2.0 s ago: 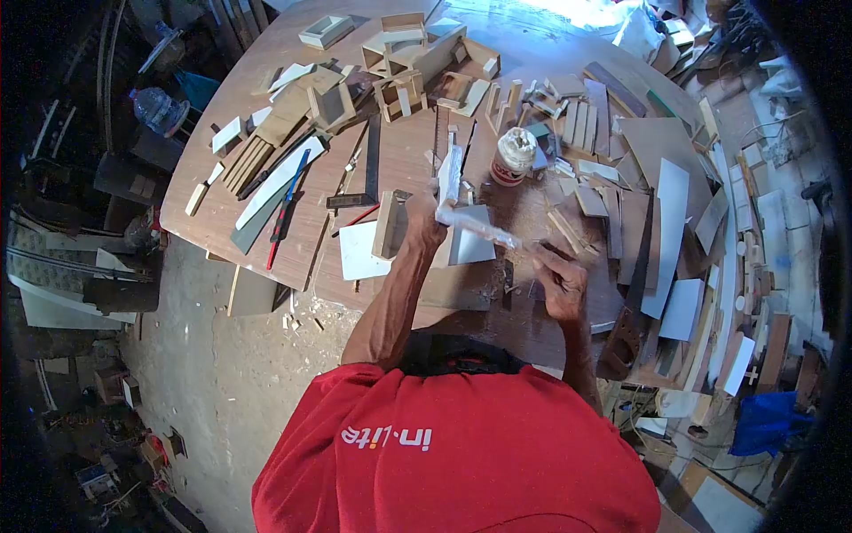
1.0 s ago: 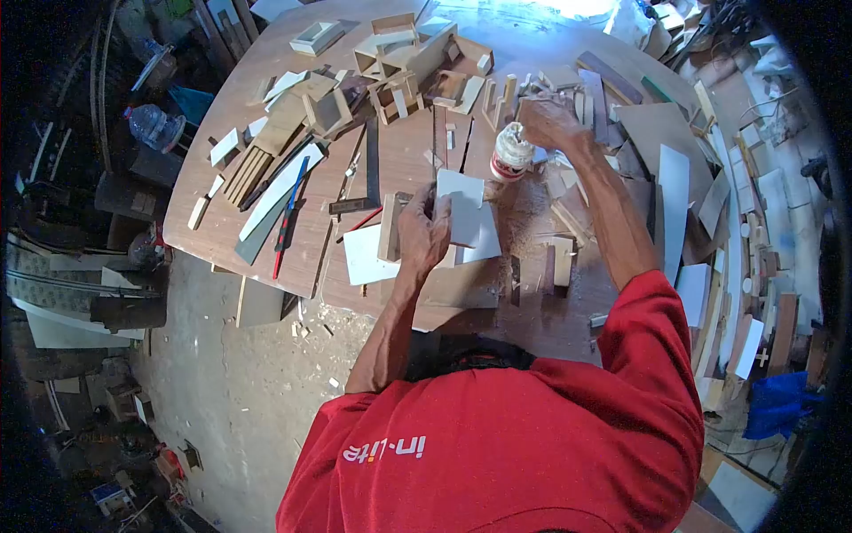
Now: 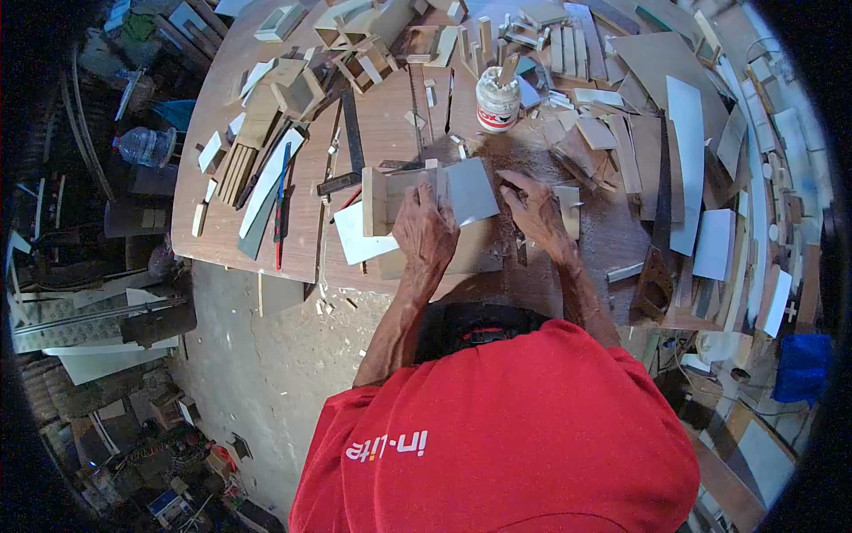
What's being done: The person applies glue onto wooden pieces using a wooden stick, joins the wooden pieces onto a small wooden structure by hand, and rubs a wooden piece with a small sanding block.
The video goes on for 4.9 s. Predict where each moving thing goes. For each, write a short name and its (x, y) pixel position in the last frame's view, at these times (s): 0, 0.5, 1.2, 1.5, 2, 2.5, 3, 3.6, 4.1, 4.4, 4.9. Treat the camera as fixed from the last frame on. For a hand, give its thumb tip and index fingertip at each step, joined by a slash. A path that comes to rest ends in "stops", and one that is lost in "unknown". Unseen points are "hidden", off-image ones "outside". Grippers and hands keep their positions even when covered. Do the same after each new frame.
white-faced wooden side panel: (443, 193) (435, 197) (443, 206) (441, 214) stops
small wooden structure with base and side wall: (393, 200) (393, 200) (411, 191) (423, 181) stops
left hand: (445, 198)/(426, 178) (443, 223)/(406, 188) (407, 243)/(371, 223) (402, 235)/(384, 204) (422, 245)/(411, 232) (423, 245)/(416, 238) (423, 243)/(416, 240) (428, 259)/(392, 237) (434, 259)/(395, 238) stops
right hand: (507, 190)/(503, 175) (486, 182)/(480, 156) (481, 197)/(473, 154) (485, 210)/(482, 172) (478, 209)/(482, 199) (478, 209)/(483, 202) stops

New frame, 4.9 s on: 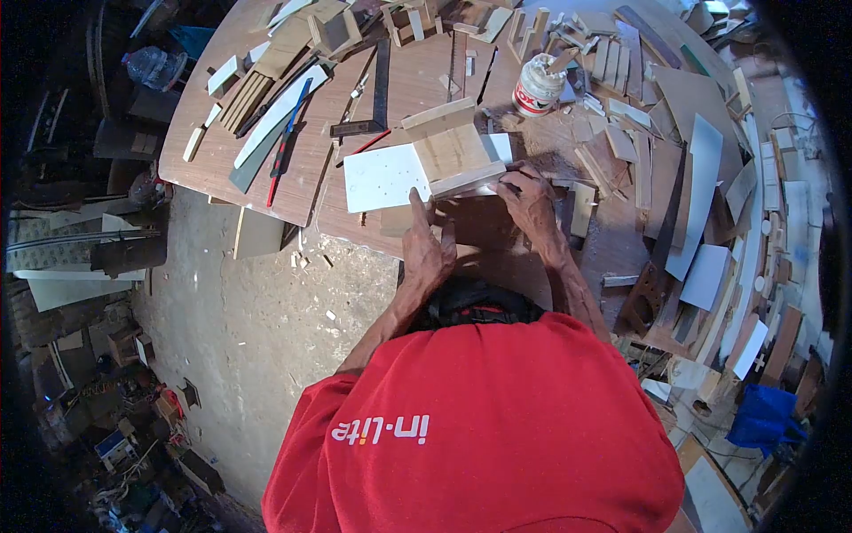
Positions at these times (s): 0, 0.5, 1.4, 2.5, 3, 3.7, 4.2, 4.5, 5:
white-faced wooden side panel: (467, 179) (468, 178) (482, 165) (480, 165) (477, 174) (472, 180) (472, 181) (482, 175) (488, 173)
left hand: (446, 225)/(408, 189) (444, 225)/(409, 190) (456, 212)/(429, 170) (465, 199)/(434, 161) (455, 200)/(428, 161) (442, 200)/(408, 169) (437, 201)/(400, 169) (434, 207)/(415, 170) (438, 204)/(441, 166)
right hand: (500, 187)/(506, 181) (509, 188)/(505, 180) (489, 220)/(490, 184) (518, 169)/(515, 158) (514, 179)/(515, 165) (509, 190)/(510, 176) (507, 189)/(512, 164) (514, 183)/(524, 152) (508, 195)/(532, 166)

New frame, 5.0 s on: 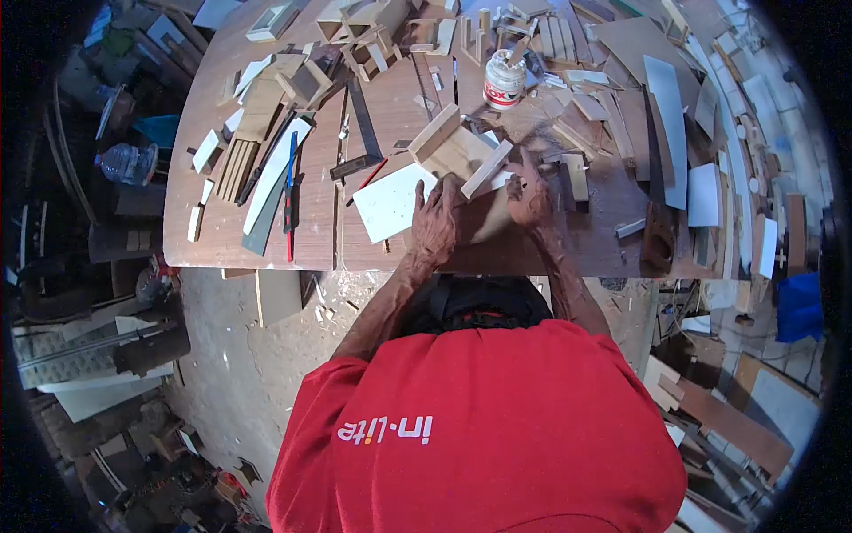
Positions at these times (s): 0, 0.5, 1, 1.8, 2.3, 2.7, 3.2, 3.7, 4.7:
left hand: (453, 210)/(446, 175) (465, 207)/(457, 166) (473, 201)/(464, 166) (487, 206)/(476, 170) (487, 200)/(476, 172) (477, 202)/(466, 171) (469, 198)/(465, 171) stops
right hand: (510, 184)/(522, 151) (497, 179)/(528, 143) (489, 179)/(520, 149) (472, 228)/(500, 195) (474, 228)/(511, 194) (473, 213)/(509, 177) (486, 191)/(526, 157) (493, 182)/(532, 147) (487, 159)/(513, 137)

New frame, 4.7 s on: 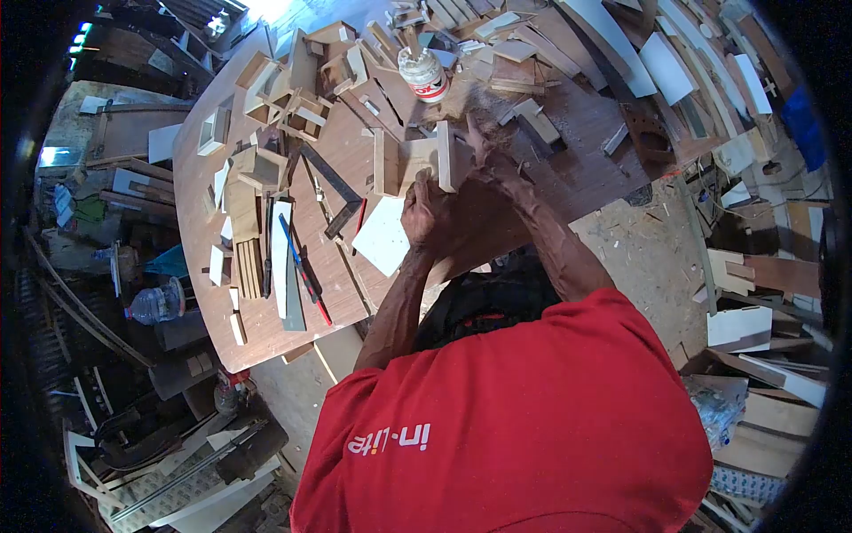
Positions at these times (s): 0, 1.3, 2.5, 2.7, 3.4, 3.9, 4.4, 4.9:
white-faced wooden side panel: (446, 156) (449, 154) (462, 145) (466, 149) (460, 103) (471, 102) (474, 113) (469, 104)
small wooden structure with base and side wall: (407, 160) (412, 167) (452, 186) (452, 193) (421, 140) (433, 139) (437, 151) (431, 143)
left hand: (450, 195)/(424, 169) (431, 218)/(411, 206) (409, 170)/(401, 158) (406, 171)/(405, 160) (368, 171)/(391, 161) (366, 173)/(382, 160) (358, 169)/(377, 153) (367, 163)/(375, 147)
right hand: (453, 150)/(463, 117) (464, 95)/(457, 109) (484, 176)/(490, 171) (482, 187)/(485, 181) (448, 150)/(451, 150) (458, 155)/(457, 155) (474, 172)/(462, 177) (473, 160)/(459, 164)

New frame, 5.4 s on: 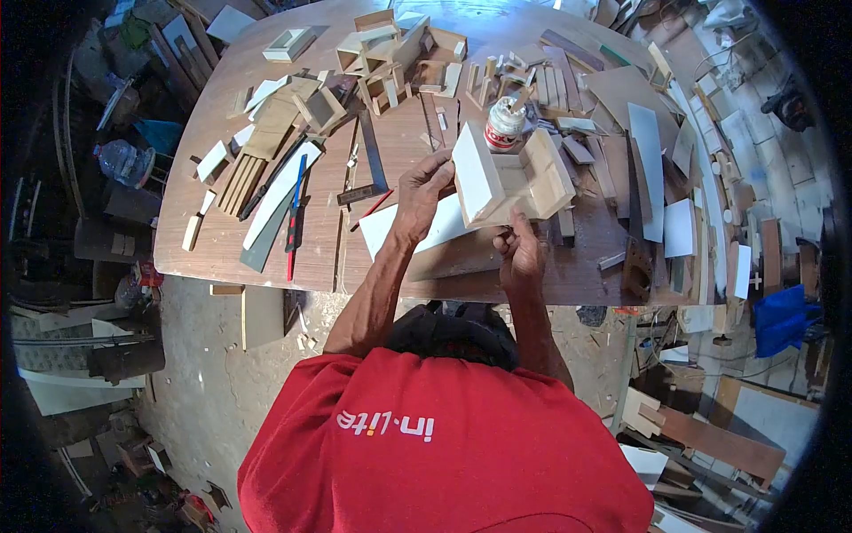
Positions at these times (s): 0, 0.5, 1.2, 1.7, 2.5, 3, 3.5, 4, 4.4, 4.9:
white-faced wooden side panel: (550, 172) (557, 173) (563, 171) (559, 170) (559, 170) (569, 173) (574, 177) (576, 190) (573, 192) (567, 182)
small wooden structure with base and side wall: (497, 181) (506, 179) (508, 178) (505, 176) (504, 173) (516, 171) (525, 171) (529, 175) (527, 177) (516, 180)
left hand: (452, 167)/(457, 153) (488, 234)/(445, 136) (486, 239)/(442, 131) (488, 235)/(436, 126) (485, 228)/(434, 123) (488, 220)/(433, 131) (487, 231)/(446, 166) (494, 210)/(445, 165) (492, 211)/(449, 168) (491, 211)/(449, 172)
right hand: (516, 210)/(511, 211) (526, 211)/(517, 212) (529, 211)/(526, 207) (526, 209)/(525, 201) (524, 207)/(519, 205) (531, 203)/(529, 198) (536, 199)/(535, 196) (530, 208)/(530, 200) (529, 209)/(525, 217) (528, 209)/(527, 206)

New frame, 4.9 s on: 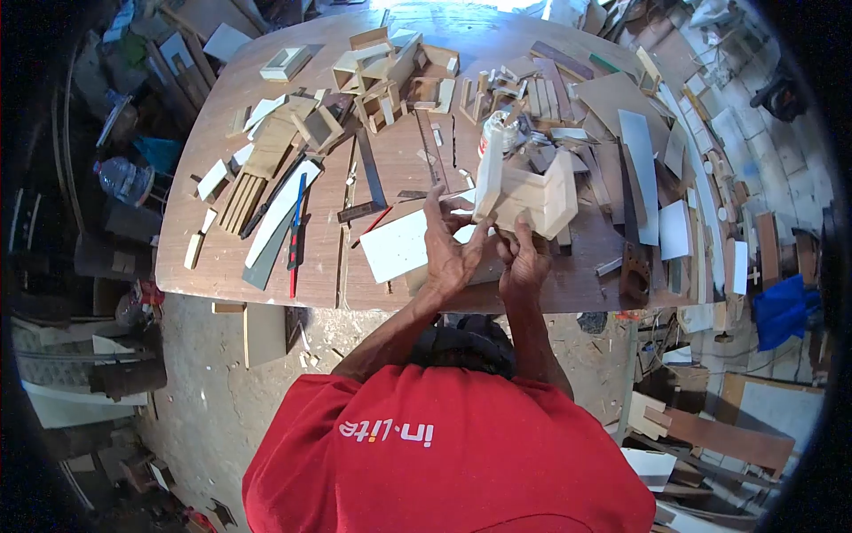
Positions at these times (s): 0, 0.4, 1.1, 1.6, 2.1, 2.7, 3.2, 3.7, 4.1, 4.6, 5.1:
white-faced wooden side panel: (560, 192) (551, 194) (563, 200) (576, 209) (578, 206) (549, 188) (493, 205) (477, 197) (475, 193) (486, 192) (478, 182)
small wooden structure with base and side wall: (511, 192) (503, 197) (515, 207) (522, 231) (526, 226) (502, 217) (472, 244) (468, 246) (470, 241) (480, 236) (484, 226)
left hand: (488, 223)/(446, 187) (472, 230)/(442, 192) (464, 202)/(461, 181) (477, 229)/(487, 206) (482, 218)/(489, 204) (454, 207)/(462, 197) (439, 214)/(454, 215) (454, 229)/(461, 219) (454, 227)/(459, 217) (464, 222)/(471, 216) (468, 217)/(469, 211)
right hand: (524, 219)/(522, 216) (516, 216)/(519, 216) (535, 238)/(523, 237) (545, 248)/(541, 237) (553, 246)/(539, 230) (531, 237)/(527, 223) (510, 238)/(497, 235) (525, 218)/(495, 223) (517, 221)/(495, 232) (527, 222)/(508, 223) (592, 209)/(594, 204)

